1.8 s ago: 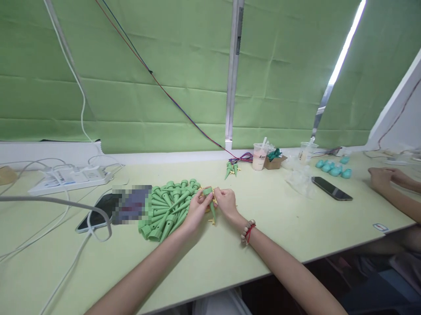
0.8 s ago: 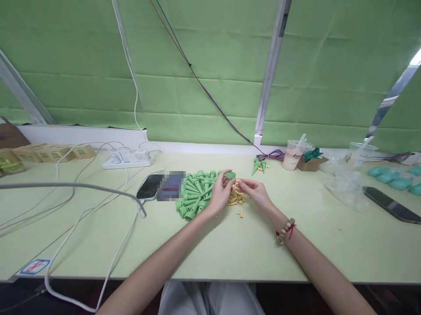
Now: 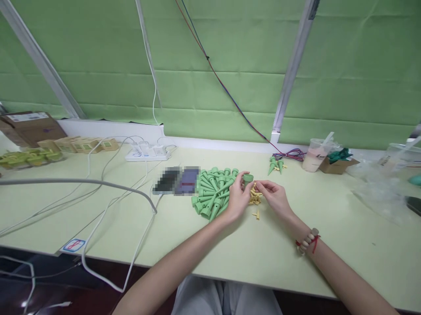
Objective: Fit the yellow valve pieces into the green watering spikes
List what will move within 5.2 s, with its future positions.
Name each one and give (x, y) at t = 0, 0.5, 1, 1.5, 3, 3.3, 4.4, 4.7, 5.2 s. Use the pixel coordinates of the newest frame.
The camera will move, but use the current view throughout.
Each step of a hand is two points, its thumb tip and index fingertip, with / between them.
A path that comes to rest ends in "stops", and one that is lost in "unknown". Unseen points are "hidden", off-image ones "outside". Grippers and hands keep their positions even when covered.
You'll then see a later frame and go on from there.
green watering spike: (247, 180) (248, 185) (246, 189) (246, 185) (247, 180) (240, 175) (251, 185) (253, 181) (249, 180)
left hand: (253, 182)/(252, 174) (254, 183)/(251, 177) (251, 184)/(249, 182) (251, 182)/(249, 178) (253, 179)/(250, 173) (247, 173)/(245, 170) (255, 178)/(257, 174) (255, 181)/(258, 175) (255, 176)/(253, 173)
right hand: (256, 184)/(254, 184) (257, 186)/(256, 190) (255, 192)/(256, 192) (257, 190)/(258, 190) (255, 185)/(253, 185) (258, 184)/(259, 184) (259, 180)/(255, 186) (256, 187)/(254, 184) (258, 179)/(258, 183)

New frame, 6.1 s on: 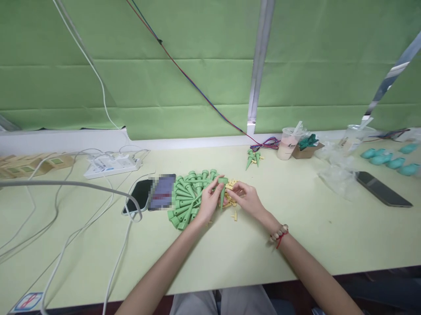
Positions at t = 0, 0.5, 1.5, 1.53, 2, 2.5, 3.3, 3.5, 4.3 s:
yellow valve piece: (230, 190) (232, 191) (230, 189) (230, 190) (227, 194) (227, 198) (227, 196) (227, 195) (226, 207)
left hand: (226, 183)/(226, 176) (230, 185)/(229, 179) (228, 185)/(225, 180) (228, 185)/(225, 180) (226, 184)/(227, 184) (225, 185)/(228, 193) (226, 187)/(228, 187) (224, 185)/(229, 190) (225, 193)/(231, 194)
right hand: (228, 192)/(232, 194) (236, 192)/(234, 192) (232, 190)/(231, 192) (232, 190)/(231, 192) (223, 196)/(226, 195) (226, 199)/(229, 201) (223, 198)/(229, 200) (222, 200)/(232, 202) (226, 205)/(225, 208)

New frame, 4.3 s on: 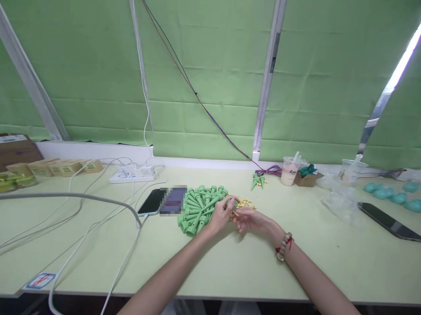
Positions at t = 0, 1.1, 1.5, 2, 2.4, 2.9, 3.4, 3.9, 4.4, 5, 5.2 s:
yellow valve piece: (235, 213) (233, 209) (236, 207) (233, 206) (234, 206) (234, 208) (234, 209) (231, 205) (238, 206) (234, 208) (235, 209)
right hand: (235, 209)/(234, 215) (233, 210)/(234, 213) (229, 209)/(239, 208) (228, 210)/(228, 208) (232, 209)/(235, 210) (232, 209)/(232, 207) (230, 208)/(236, 211) (230, 204)/(227, 211) (238, 208)/(244, 209) (234, 210)/(238, 211) (233, 212)/(235, 209)

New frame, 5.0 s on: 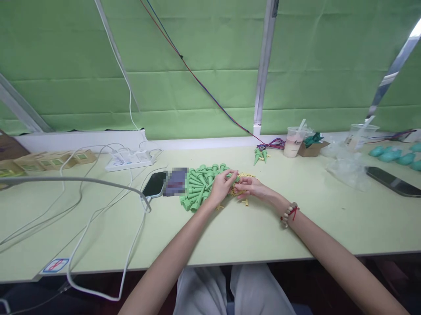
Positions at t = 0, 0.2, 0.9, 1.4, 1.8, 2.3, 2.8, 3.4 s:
left hand: (238, 172)/(239, 177) (240, 174)/(238, 177) (237, 171)/(235, 175) (236, 171)/(236, 174) (230, 166)/(234, 172) (234, 168)/(233, 174) (231, 169)/(229, 172) (232, 167)/(229, 174)
right hand: (235, 187)/(239, 187) (234, 188)/(237, 185) (235, 184)/(239, 187) (232, 186)/(235, 190) (234, 179)/(234, 184) (234, 182)/(237, 183) (233, 181)/(231, 185) (235, 178)/(234, 182)

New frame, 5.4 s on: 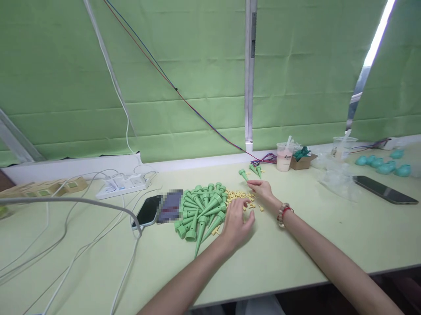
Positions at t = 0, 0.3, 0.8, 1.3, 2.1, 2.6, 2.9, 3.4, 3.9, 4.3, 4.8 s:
green watering spike: (245, 177) (228, 180) (233, 191) (235, 210) (231, 197) (230, 199) (231, 197) (236, 193) (240, 197) (239, 198) (237, 201)
yellow valve piece: hidden hidden hidden (239, 201) (238, 200) (237, 200) (237, 198) (243, 194) (243, 193) (244, 192) (241, 196)
left hand: (252, 212)/(252, 205) (229, 183)/(222, 178) (237, 191)/(236, 190) (237, 188)/(240, 205) (237, 192)/(235, 190) (238, 190)/(240, 195) (238, 189)/(241, 192) (242, 191)/(234, 185) (244, 192)/(236, 184) (244, 194)/(237, 184) (245, 194)/(240, 188)
right hand: (247, 182)/(248, 182) (233, 192)/(236, 189) (242, 186)/(247, 199) (240, 193)/(249, 209) (238, 194)/(243, 210) (241, 195)/(241, 214) (240, 195)/(243, 213) (243, 189)/(248, 201) unknown

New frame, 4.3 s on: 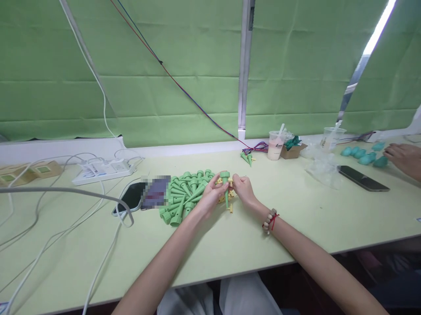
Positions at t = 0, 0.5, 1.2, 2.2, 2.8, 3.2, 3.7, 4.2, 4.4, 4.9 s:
green watering spike: (226, 186) (223, 189) (224, 191) (215, 187) (214, 187) (212, 185) (214, 181) (216, 180) (215, 180) (213, 180)
yellow valve piece: (231, 180) (228, 184) (229, 185) (222, 184) stops
left hand: (231, 182)/(225, 172) (232, 182)/(228, 176) (231, 183)/(227, 176) (222, 180)/(219, 175) (222, 179)/(216, 175) (221, 179)/(215, 174) (220, 182)/(218, 172) (220, 184)/(222, 170) (220, 182)/(219, 169) (220, 180)/(216, 172)
right hand: (233, 176)/(238, 187) (230, 179)/(230, 195) (228, 182)/(236, 195) (223, 185)/(224, 188) (225, 186)/(224, 188) (222, 182)/(225, 182) (222, 183)/(221, 183) (223, 183)/(223, 186) (222, 183)/(222, 186) (220, 185)/(221, 186)

